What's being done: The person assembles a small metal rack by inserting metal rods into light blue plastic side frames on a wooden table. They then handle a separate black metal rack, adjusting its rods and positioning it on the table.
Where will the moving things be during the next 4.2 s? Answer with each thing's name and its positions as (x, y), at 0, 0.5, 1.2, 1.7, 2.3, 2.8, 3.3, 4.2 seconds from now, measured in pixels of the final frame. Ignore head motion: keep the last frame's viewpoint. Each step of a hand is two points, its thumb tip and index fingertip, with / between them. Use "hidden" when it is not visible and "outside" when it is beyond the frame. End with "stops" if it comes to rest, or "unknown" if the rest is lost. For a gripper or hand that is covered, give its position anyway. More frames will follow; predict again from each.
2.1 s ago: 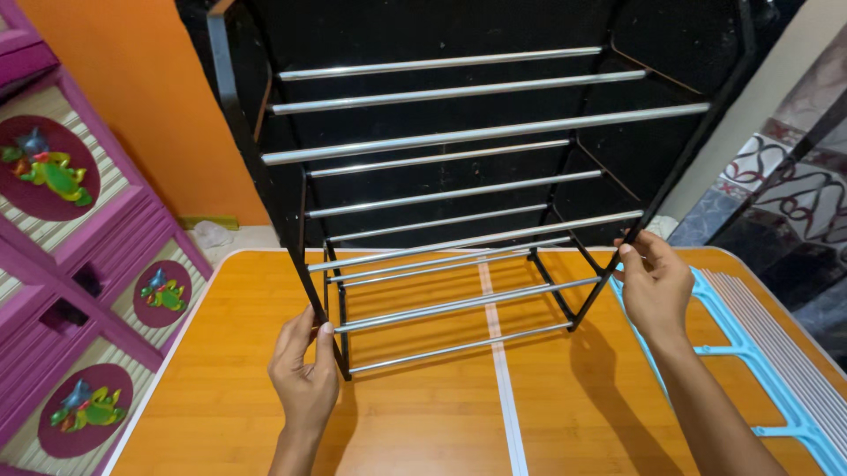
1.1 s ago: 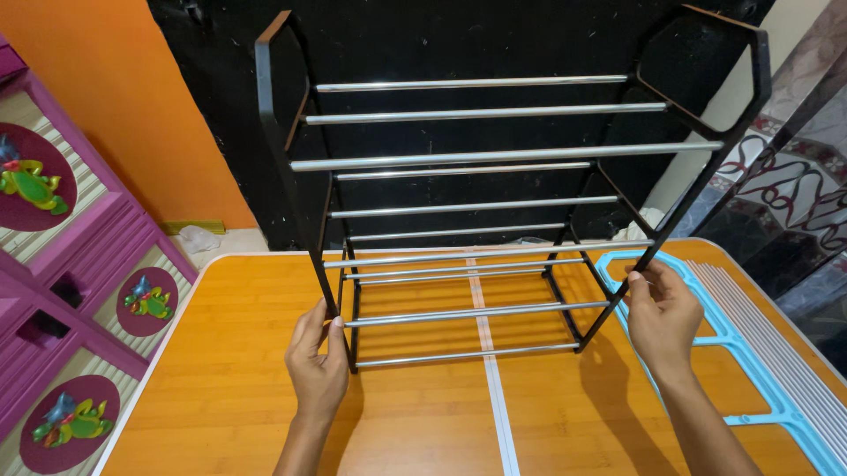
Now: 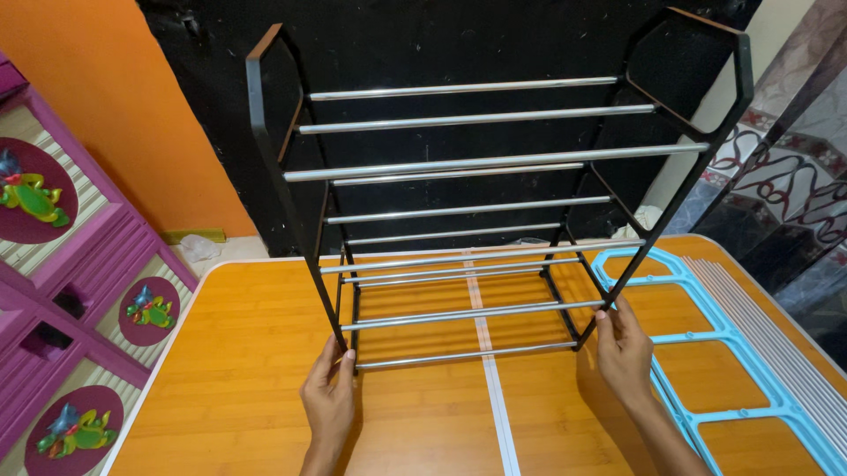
black metal shoe rack: (476, 225) (475, 218) (478, 252) (482, 278) (482, 311) stops
silver metal rod: (466, 356) (465, 360) (490, 409) (510, 424) (511, 414) (513, 415) (513, 409) (515, 404)
left hand: (350, 352)/(337, 331) (338, 343)/(331, 322) (322, 341)/(315, 314) (336, 340)/(331, 323) (348, 337)/(348, 326) (349, 339)/(347, 328) (331, 402)/(333, 378) (330, 403)/(333, 380)
right hand: (601, 314)/(606, 295) (611, 301)/(610, 285) (652, 290)/(643, 274) (649, 297)/(637, 294) (630, 301)/(624, 301) (628, 300)/(619, 299) (672, 364)/(663, 352) (676, 364)/(661, 351)

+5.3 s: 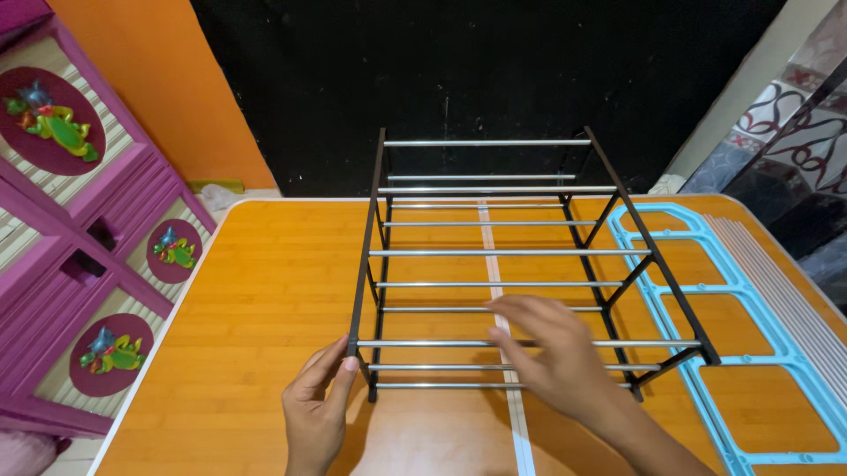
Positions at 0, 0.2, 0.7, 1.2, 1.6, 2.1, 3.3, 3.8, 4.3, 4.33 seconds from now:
right hand: (495, 334)/(494, 307) (445, 346)/(441, 323) (370, 363)/(369, 345) (358, 364)/(359, 347) (357, 363)/(359, 347) (359, 364)/(358, 343) (353, 360)/(366, 348) (361, 363)/(378, 356) (391, 363)/(409, 334) (396, 362)/(415, 331)

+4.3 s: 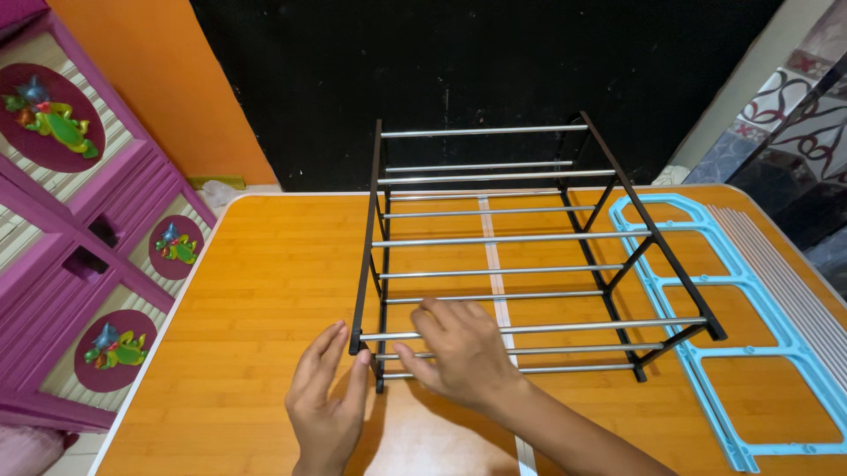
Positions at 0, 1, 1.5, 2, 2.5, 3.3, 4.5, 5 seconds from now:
silver metal rod: (532, 329) (528, 328) (513, 322) (514, 322) (508, 321) (504, 322) stops
left hand: (363, 356)/(346, 328) (449, 339)/(449, 323) (515, 337)/(504, 313) (658, 335)/(649, 317) (691, 323)/(661, 319) (693, 334)/(654, 325) (694, 337)/(640, 328) (691, 339)/(634, 328)
right hand: (400, 349)/(418, 318) (604, 334)/(623, 311) (696, 294)/(705, 277) (689, 299)/(668, 288) (705, 305)/(666, 313) (695, 315)/(656, 318) stops

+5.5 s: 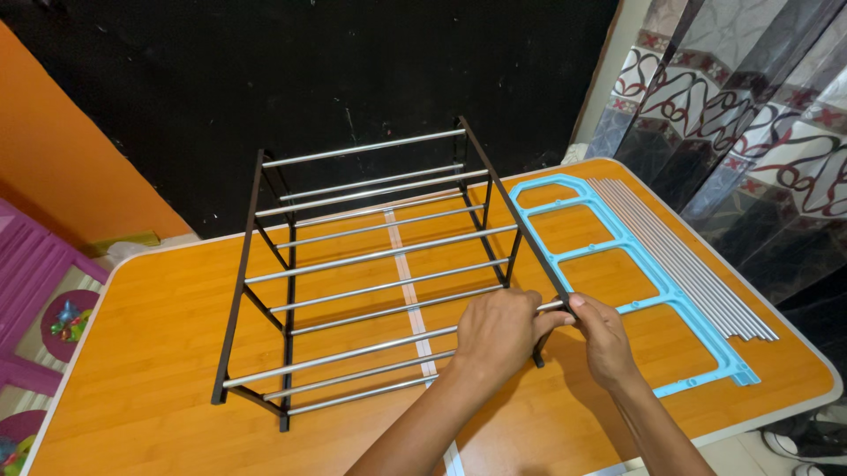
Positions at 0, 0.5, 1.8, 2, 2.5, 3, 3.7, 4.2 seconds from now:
left hand: (573, 323)/(526, 326) (574, 322)/(524, 325) (568, 323)/(520, 324) (567, 324)/(518, 324) (555, 315)/(526, 314) (555, 310)/(525, 329) (504, 329)/(484, 328) (505, 325)/(482, 334)

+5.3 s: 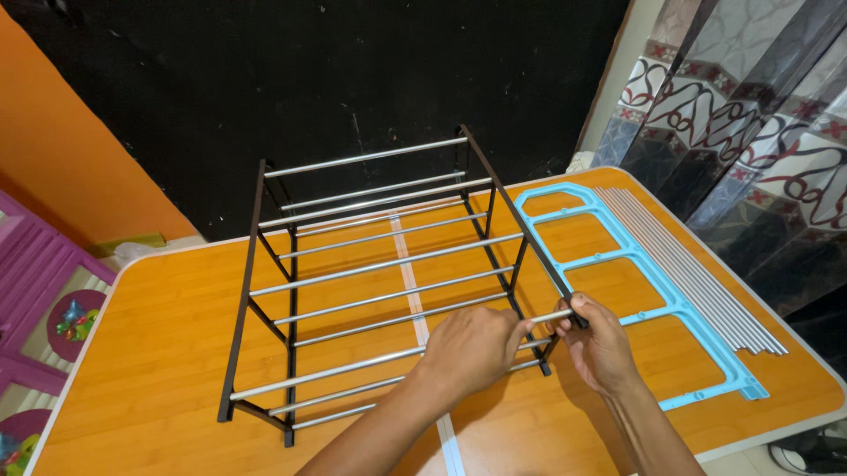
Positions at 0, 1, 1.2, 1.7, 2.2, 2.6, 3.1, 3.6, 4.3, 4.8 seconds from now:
left hand: (534, 325)/(504, 342) (535, 325)/(511, 342) (545, 335)/(515, 325) (539, 329)/(511, 344) (527, 329)/(505, 332) (485, 339)/(464, 341) (444, 354)/(433, 343) (325, 383)/(317, 369) (323, 386)/(306, 377) (310, 389)/(299, 372)
right hand: (579, 296)/(569, 313) (582, 296)/(571, 313) (583, 295)/(570, 311) (582, 298)/(573, 313) (585, 298)/(565, 310) (585, 300)/(575, 283) (523, 333)/(517, 314) (524, 334)/(518, 316) (536, 344)/(523, 322) (529, 342)/(522, 325)

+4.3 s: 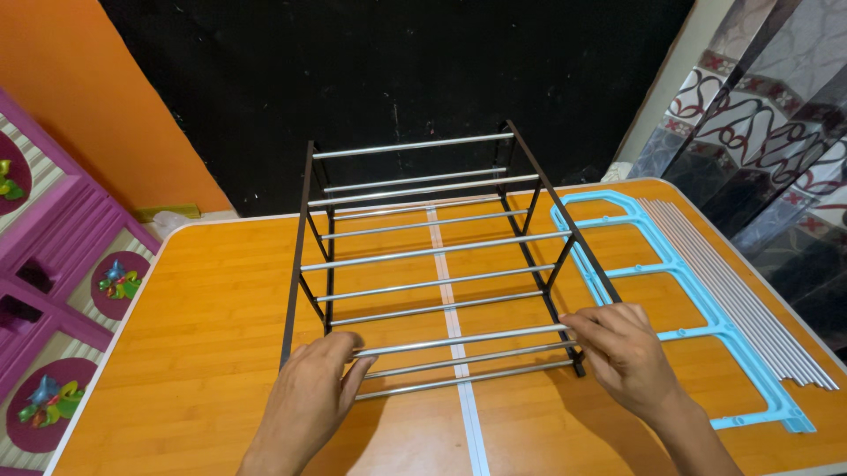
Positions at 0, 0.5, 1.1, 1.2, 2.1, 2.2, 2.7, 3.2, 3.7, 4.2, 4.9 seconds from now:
silver metal rod: (457, 341) (456, 344) (459, 339) (458, 339) (430, 320) (416, 321) (349, 320) (259, 336) (197, 342) (195, 349) (175, 364)
left hand: (371, 361)/(355, 352) (359, 363)/(349, 346) (349, 362)/(341, 349) (351, 362)/(342, 349) (320, 355)/(315, 337) (306, 364)/(299, 346) (255, 400)/(249, 381) (205, 458)/(198, 428) (157, 467)/(151, 447) (172, 448)/(166, 431) (151, 444)/(150, 434)
right hand: (579, 342)/(568, 319) (573, 339)/(567, 321) (574, 333)/(570, 318) (576, 332)/(571, 318) (546, 312)/(541, 293) (534, 305)/(524, 287) (445, 260)/(439, 254) (316, 231)/(318, 229) (242, 236)/(244, 235) (222, 252)/(223, 253) (202, 279)/(204, 278)

